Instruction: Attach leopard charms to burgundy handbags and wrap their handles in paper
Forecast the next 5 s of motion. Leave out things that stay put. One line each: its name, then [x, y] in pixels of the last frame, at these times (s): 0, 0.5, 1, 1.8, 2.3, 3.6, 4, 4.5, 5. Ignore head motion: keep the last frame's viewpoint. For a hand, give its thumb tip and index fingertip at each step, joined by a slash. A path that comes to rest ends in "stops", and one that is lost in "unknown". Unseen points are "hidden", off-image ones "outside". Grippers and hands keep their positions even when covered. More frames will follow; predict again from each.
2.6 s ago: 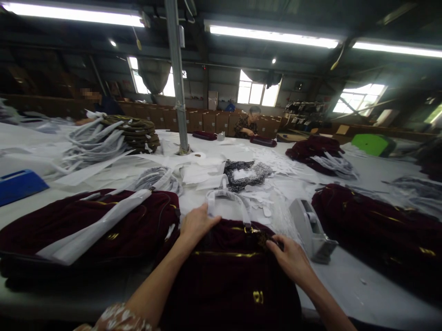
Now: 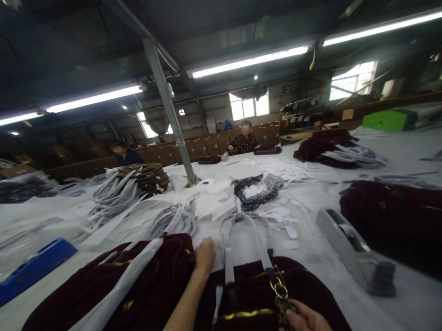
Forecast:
leopard charm with dark tassel: [285, 315] [289, 315] [299, 327] [307, 314] [303, 290] hidden [287, 302] [286, 301] [291, 309]
white wrapping paper sheet: hidden [203, 253] outside outside outside outside outside outside outside
left hand: [210, 243]/[212, 246] [183, 258]/[186, 254] outside outside outside/[289, 316] [281, 330]/[295, 313] [278, 316]/[297, 315] [286, 305]/[291, 301] [294, 313]/[292, 301]

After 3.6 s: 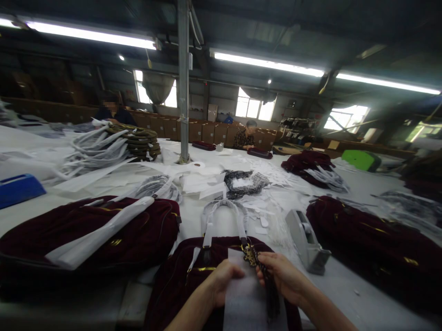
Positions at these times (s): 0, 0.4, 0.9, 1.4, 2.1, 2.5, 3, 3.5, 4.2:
leopard charm with dark tassel: hidden [253, 261] [252, 262] [254, 267] [251, 264] [256, 280] [263, 306] hidden hidden
white wrapping paper sheet: [250, 294] [249, 290] [249, 291] [251, 294] [248, 293] [246, 293] [249, 316] [237, 316] [233, 299]
left hand: [245, 277]/[257, 270] [245, 269]/[258, 270] [252, 264]/[256, 263] [257, 268]/[256, 263] [260, 272]/[256, 269] [255, 266]/[253, 272] [256, 263]/[252, 263] [245, 266]/[242, 265] [245, 264]/[247, 267]

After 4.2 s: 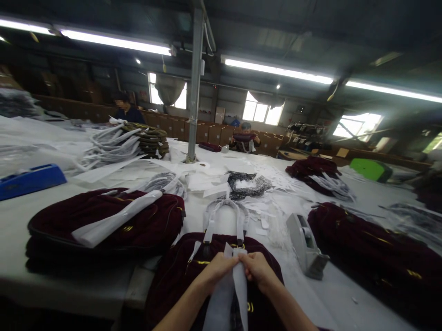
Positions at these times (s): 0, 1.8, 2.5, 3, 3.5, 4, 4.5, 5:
white wrapping paper sheet: [230, 291] [241, 293] [231, 292] [231, 291] [236, 290] [236, 279] [236, 277] [235, 282]
left hand: [243, 259]/[244, 262] [238, 272]/[239, 258] [248, 253]/[246, 264] [242, 258]/[242, 259] stops
right hand: [239, 253]/[242, 264] [238, 247]/[241, 263] [241, 248]/[242, 260] [241, 250]/[243, 264] [247, 249]/[246, 261] [320, 243]/[319, 252] [327, 258]/[326, 263] [328, 282]/[326, 292]

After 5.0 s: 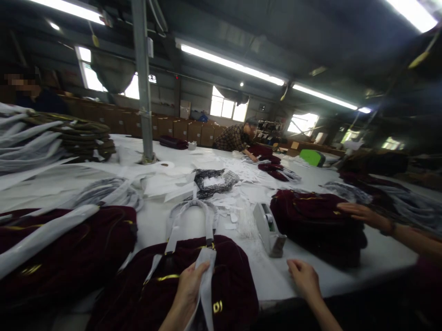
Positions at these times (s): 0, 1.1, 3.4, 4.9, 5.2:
white wrapping paper sheet: [204, 289] [209, 298] [195, 309] stops
left hand: [211, 263]/[212, 262] [211, 259]/[213, 267] [206, 263]/[209, 266] [185, 329]/[197, 298] outside/[200, 306]
right hand: [287, 258]/[286, 266] [208, 253]/[218, 266] [195, 280]/[197, 299] [194, 293]/[198, 312] [205, 278]/[201, 313]

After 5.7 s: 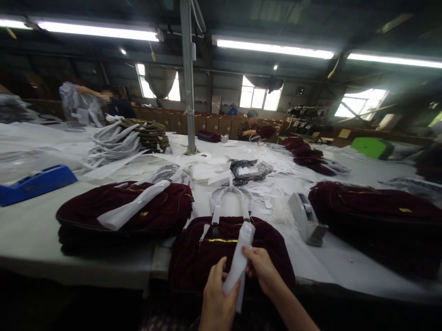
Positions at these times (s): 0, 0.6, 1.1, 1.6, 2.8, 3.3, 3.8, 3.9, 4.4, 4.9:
left hand: [233, 279]/[227, 259] [231, 290]/[240, 275] [235, 298]/[231, 273] [243, 265]/[242, 272] unknown
right hand: [242, 246]/[243, 260] [240, 245]/[239, 261] [241, 248]/[241, 251] [242, 245]/[242, 249] [316, 217]/[317, 222] [324, 236]/[322, 241] [321, 250]/[319, 255] [301, 253]/[299, 260] [238, 266]/[246, 284] [238, 267]/[249, 286]

